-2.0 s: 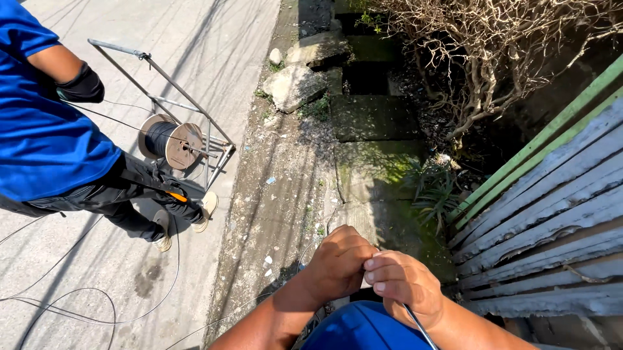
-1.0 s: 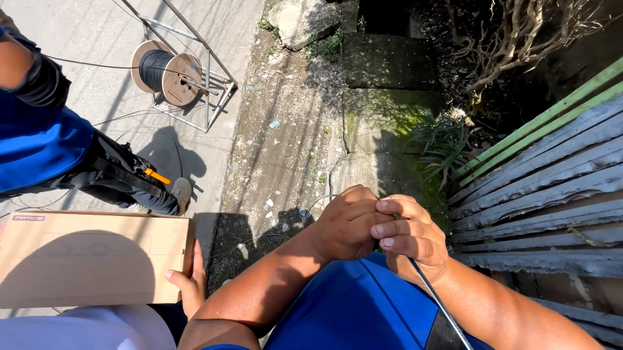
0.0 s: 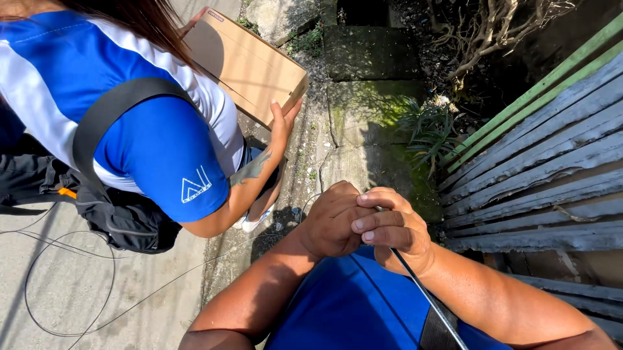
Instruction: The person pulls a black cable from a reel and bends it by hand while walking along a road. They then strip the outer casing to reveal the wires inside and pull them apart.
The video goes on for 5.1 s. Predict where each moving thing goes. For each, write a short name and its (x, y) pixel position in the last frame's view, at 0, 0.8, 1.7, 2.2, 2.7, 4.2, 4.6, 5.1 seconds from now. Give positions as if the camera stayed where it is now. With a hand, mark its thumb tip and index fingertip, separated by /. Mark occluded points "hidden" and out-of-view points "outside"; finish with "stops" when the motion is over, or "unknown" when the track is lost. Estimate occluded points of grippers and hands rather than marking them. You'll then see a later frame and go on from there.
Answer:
black cable: (400, 259) (361, 137) (345, 98) (331, 112) (324, 123) (259, 134) (263, 133) (293, 129)
left hand: (372, 221)/(375, 217) (336, 114)/(342, 111) (325, 78)/(329, 70) (309, 92)/(305, 86) (303, 108)/(299, 100) (246, 111)/(250, 103) (245, 115)/(250, 105) (275, 106)/(273, 102)
right hand: (371, 225)/(369, 233) (346, 117)/(338, 118) (323, 69)/(321, 71) (300, 87)/(307, 91) (290, 104)/(298, 104) (242, 106)/(236, 108) (237, 114)/(242, 115) (261, 105)/(270, 106)

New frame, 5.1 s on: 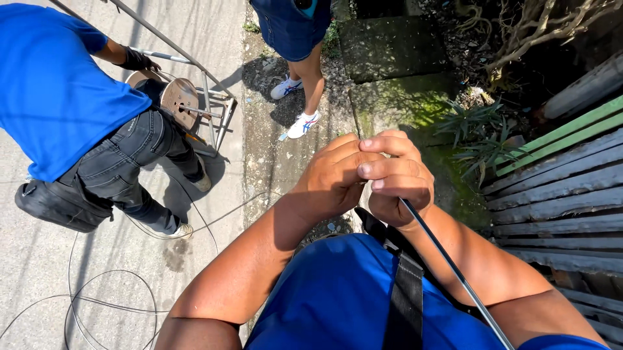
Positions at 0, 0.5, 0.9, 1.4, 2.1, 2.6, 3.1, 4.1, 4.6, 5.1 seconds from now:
black cable: (410, 208) (423, 197) (424, 194) (420, 195) (417, 197) (418, 195) (422, 193) (420, 192) (418, 196) (406, 190)
left hand: (371, 170)/(374, 171) (384, 167)/(387, 169) (381, 168)/(390, 165) (378, 170)/(389, 166) (376, 173)/(386, 168) (381, 172)/(388, 166) (384, 170)/(392, 164) (383, 171)/(392, 164) (386, 173)/(390, 167) (370, 170)/(376, 167)
right hand: (369, 183)/(380, 184) (387, 180)/(392, 177) (385, 175)/(396, 175) (379, 183)/(393, 178) (374, 182)/(390, 178) (373, 190)/(390, 179) (378, 193)/(397, 177) (374, 191)/(395, 177) (374, 189)/(392, 180) (370, 173)/(381, 176)

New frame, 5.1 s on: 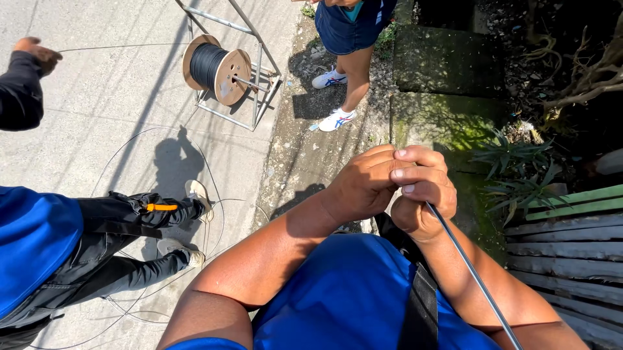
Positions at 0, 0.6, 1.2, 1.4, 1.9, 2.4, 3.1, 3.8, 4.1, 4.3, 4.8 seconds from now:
black cable: (434, 210) (405, 167) (395, 165) (392, 168) (399, 171) (399, 171) (401, 171) (399, 172) stops
left hand: (400, 180)/(408, 179) (380, 147)/(387, 140) (370, 144)/(374, 134) (372, 151)/(374, 141) (376, 152)/(380, 144) (381, 153)/(379, 145) (380, 151)/(381, 145) (379, 153)/(380, 144) stops
right hand: (400, 183)/(411, 189) (374, 141)/(380, 148) (357, 141)/(367, 148) (359, 149)/(367, 153) (365, 147)/(374, 155) (363, 147)/(373, 154) (369, 148)/(377, 154) (368, 148)/(377, 155) stops

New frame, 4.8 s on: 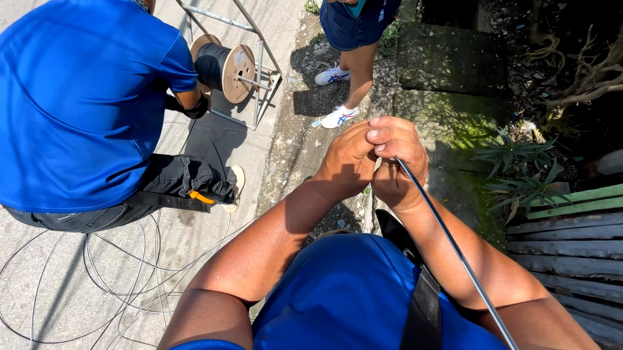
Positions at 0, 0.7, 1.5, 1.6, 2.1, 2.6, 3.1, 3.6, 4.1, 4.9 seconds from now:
right hand: (376, 141)/(383, 149) (375, 149)/(380, 150) (375, 144)/(380, 149) (375, 144)/(380, 150) (371, 144)/(379, 150) (369, 145)/(378, 151) (365, 148)/(377, 152) stops

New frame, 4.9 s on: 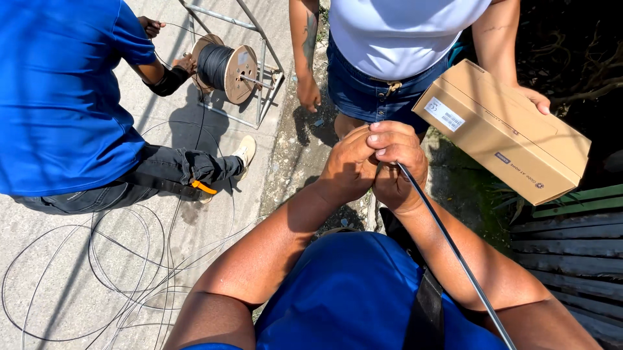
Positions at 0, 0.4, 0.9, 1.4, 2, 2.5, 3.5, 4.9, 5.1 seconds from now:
black cable: (404, 171) (395, 175) (339, 173) (303, 176) (290, 170) (290, 170) (291, 152) (303, 188) (302, 189)
left hand: (389, 153)/(389, 143) (381, 160)/(379, 151) (328, 156)/(330, 144) (292, 154)/(295, 146) (280, 155)/(285, 146) (281, 153)/(282, 145) (269, 131)/(275, 125) (278, 154)/(285, 137) (277, 156)/(282, 138)
right hand: (373, 149)/(383, 153) (369, 163)/(373, 157) (310, 153)/(314, 156) (274, 153)/(276, 156) (259, 153)/(265, 155) (260, 150)/(261, 152) (264, 131)/(261, 136) (270, 187)/(268, 175) (268, 187)/(268, 174)

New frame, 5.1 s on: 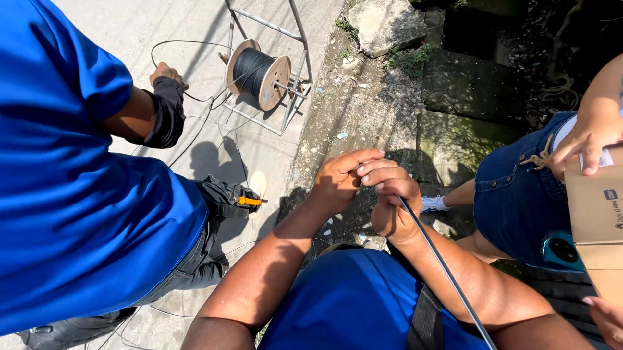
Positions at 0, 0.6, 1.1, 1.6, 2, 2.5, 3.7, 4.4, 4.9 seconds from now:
black cable: (407, 206) (405, 209) (391, 173) (401, 164) (446, 252) (438, 260) (438, 264) (434, 266) (424, 261)
left hand: (367, 170)/(378, 154) (369, 172)/(381, 156) (370, 144)/(379, 128) (385, 155)/(391, 152) (406, 185)/(399, 184) (400, 194)/(394, 198) (394, 202)/(395, 198) (398, 210)/(393, 209) (392, 209)/(384, 209)
right hand: (389, 202)/(381, 189) (383, 202)/(378, 190) (434, 258)/(404, 223) (453, 251)/(425, 222) (445, 260)/(417, 227) (433, 270)/(412, 236) (434, 272)/(410, 238) (388, 224)/(406, 239) (379, 221)/(398, 234)

